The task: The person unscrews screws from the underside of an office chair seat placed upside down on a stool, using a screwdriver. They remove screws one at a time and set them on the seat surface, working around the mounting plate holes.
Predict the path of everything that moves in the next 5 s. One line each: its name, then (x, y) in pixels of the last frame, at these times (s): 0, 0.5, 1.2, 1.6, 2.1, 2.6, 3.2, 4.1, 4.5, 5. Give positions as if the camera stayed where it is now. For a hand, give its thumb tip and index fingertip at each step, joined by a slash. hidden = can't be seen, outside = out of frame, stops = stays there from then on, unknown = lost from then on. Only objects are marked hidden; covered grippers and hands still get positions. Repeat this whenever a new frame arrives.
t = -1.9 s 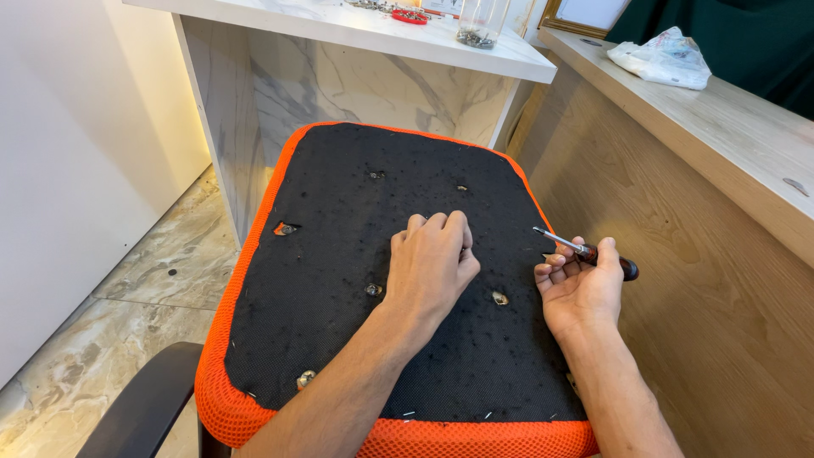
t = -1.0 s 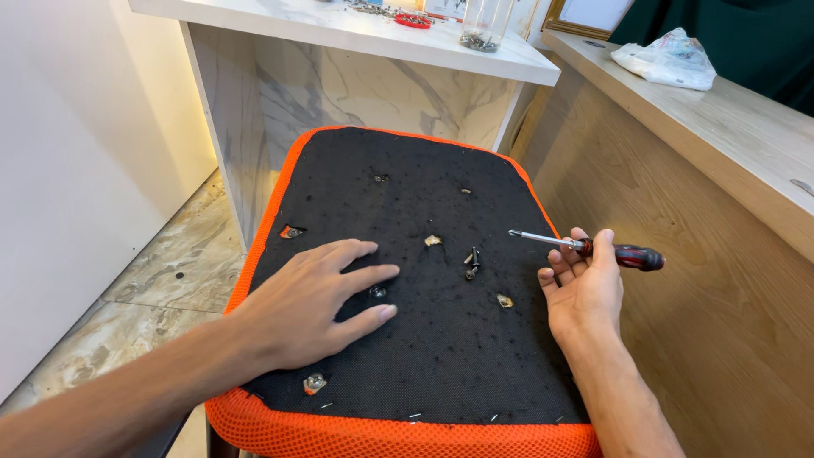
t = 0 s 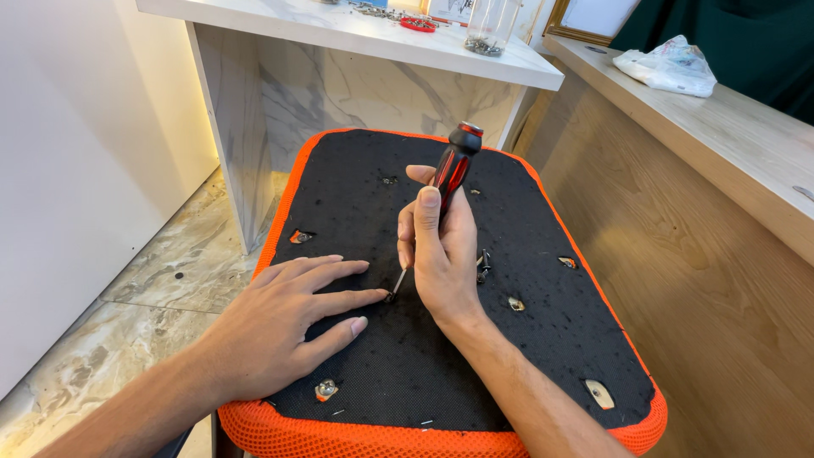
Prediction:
red and black screwdriver: (440, 197) (457, 213) (421, 198) (413, 191) (438, 206) (444, 207) (445, 204) (439, 205) stops
left hand: (356, 327)/(381, 291) (361, 327)/(380, 294) (403, 282)/(397, 273) (413, 283)/(411, 276) (386, 300)/(403, 274) (370, 297)/(400, 277) (384, 304)/(397, 283) (356, 261)/(394, 270) (358, 260)/(391, 267) (360, 291)/(386, 270)
right hand: (429, 190)/(410, 174) (444, 204)/(428, 192) (398, 210)/(397, 196) (420, 181)/(393, 173) (454, 192)/(418, 180) (459, 192)/(430, 180) (453, 197)/(430, 186) (434, 203)/(415, 191) (442, 204)/(422, 189) (448, 201)/(415, 189)

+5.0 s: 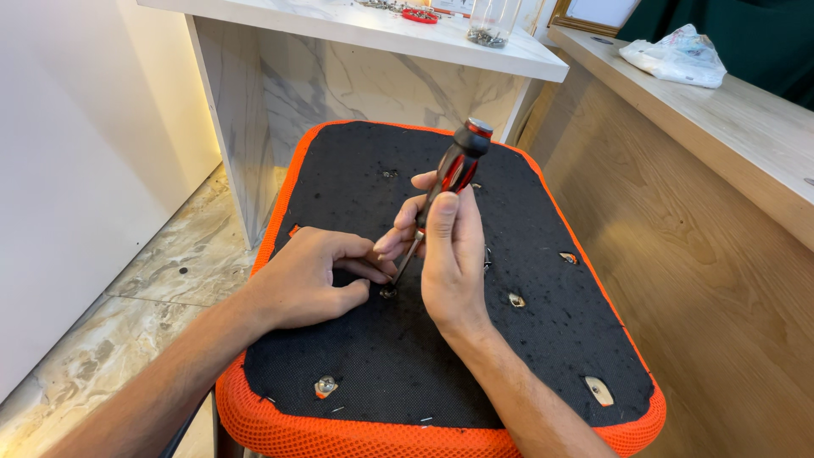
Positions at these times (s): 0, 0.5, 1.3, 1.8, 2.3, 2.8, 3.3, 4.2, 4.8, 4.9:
red and black screwdriver: (440, 197) (441, 192) (394, 187) (417, 184) (406, 183) (413, 184) (407, 187) (432, 192) (430, 198) (426, 197)
left hand: (362, 287)/(389, 265) (408, 289)/(390, 280) (396, 298)/(387, 284) (398, 296)/(389, 285) (395, 297)/(381, 290) (399, 298)/(384, 288) (396, 299)/(381, 284) (400, 314)/(392, 262) (389, 324)/(372, 252) (387, 324)/(371, 252)
right hand: (450, 196)/(417, 183) (432, 186)/(412, 190) (389, 196)/(387, 189) (422, 189)/(402, 187) (405, 190)/(391, 187) (413, 190)/(399, 186) (407, 191)/(388, 191) (432, 183)/(413, 187) (461, 187)/(408, 174) (450, 184)/(402, 176)

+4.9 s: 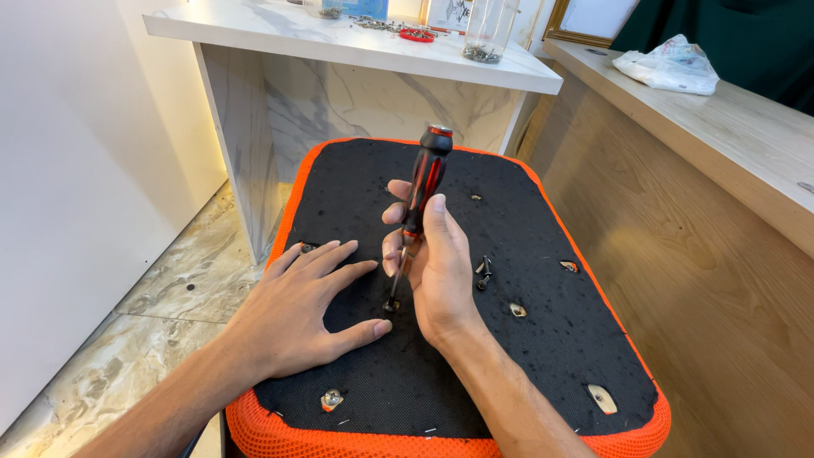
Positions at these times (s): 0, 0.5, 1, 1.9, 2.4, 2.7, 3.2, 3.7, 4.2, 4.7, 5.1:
left hand: (384, 333)/(368, 263) (383, 334)/(367, 264) (383, 334)/(367, 263) (381, 331)/(369, 262) (378, 318)/(368, 263) stops
right hand: (441, 196)/(395, 189) (443, 196)/(402, 189) (449, 192)/(398, 187) (441, 199)/(391, 193) (427, 201)/(381, 197) (429, 200)/(398, 195) (425, 203)/(408, 192) (441, 201)/(391, 192) (445, 200)/(389, 195) (442, 201)/(390, 199) (424, 203)/(399, 194)

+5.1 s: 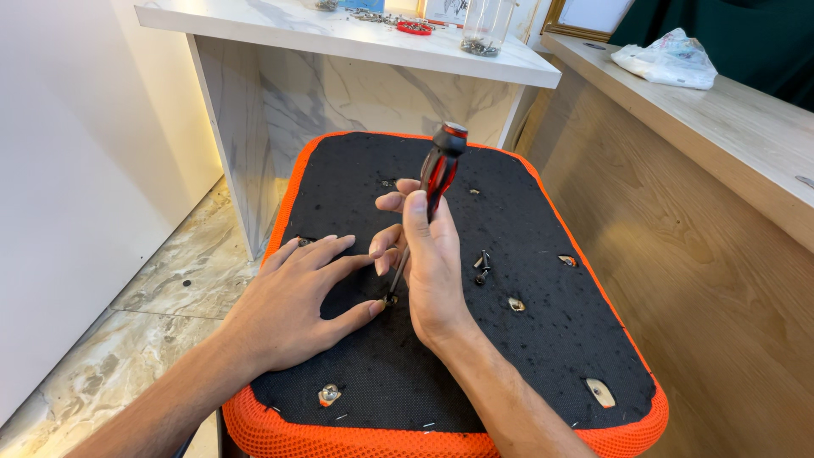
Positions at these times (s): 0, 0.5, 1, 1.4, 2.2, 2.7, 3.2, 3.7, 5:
red and black screwdriver: (429, 205) (423, 206) (436, 207) (435, 207) (412, 205) (417, 203) (429, 210) (464, 227) (418, 204)
right hand: (423, 197)/(398, 188) (445, 197)/(395, 193) (458, 195)/(413, 193) (426, 194)/(407, 198) (439, 190)/(393, 184) (438, 190)/(399, 183) (449, 190)/(405, 178) (493, 208)/(466, 198) (439, 190)/(402, 183)

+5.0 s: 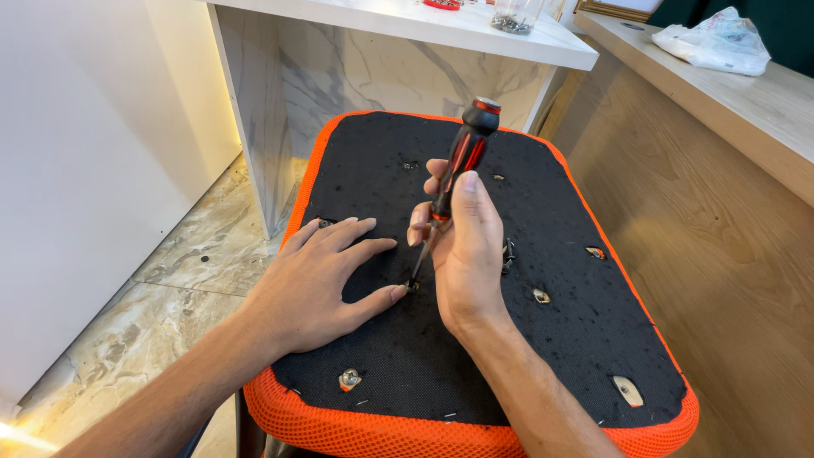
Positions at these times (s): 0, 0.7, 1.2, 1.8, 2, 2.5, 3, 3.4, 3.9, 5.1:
red and black screwdriver: (449, 190) (459, 190) (433, 185) (455, 182) (456, 184) (448, 180) (460, 175) (470, 187) (472, 189) (455, 189)
left hand: (397, 297)/(385, 245) (227, 45)/(206, 28) (196, 26)/outside (190, 34)/(164, 1) (196, 42)/(170, 6) (236, 85)/(211, 46) (394, 318)/(396, 246) (406, 325)/(407, 265) (410, 334)/(406, 272) (411, 328)/(391, 255)
right hand: (474, 175)/(432, 166) (469, 171)/(432, 164) (457, 179)/(412, 163) (479, 170)/(430, 155) (454, 175)/(440, 167) (456, 173)/(432, 167) (449, 170)/(441, 163) (498, 165)/(447, 155) (508, 167)/(445, 154) (466, 173)/(436, 181)

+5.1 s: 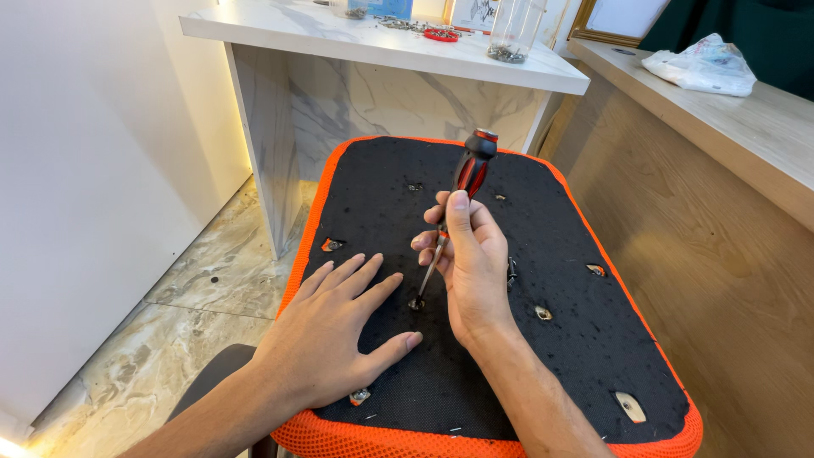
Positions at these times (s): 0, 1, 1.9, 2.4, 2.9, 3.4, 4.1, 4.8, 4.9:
red and black screwdriver: (455, 210) (449, 214) (457, 218) (467, 221) (472, 225) (483, 230) (453, 214) (460, 214) (465, 216)
right hand: (465, 195)/(437, 202) (443, 200)/(435, 206) (485, 200)/(439, 194) (511, 201)/(458, 180) (498, 200)/(456, 188) (476, 200)/(469, 196) (498, 182)/(450, 165) (496, 180)/(457, 173) (491, 176)/(464, 180)

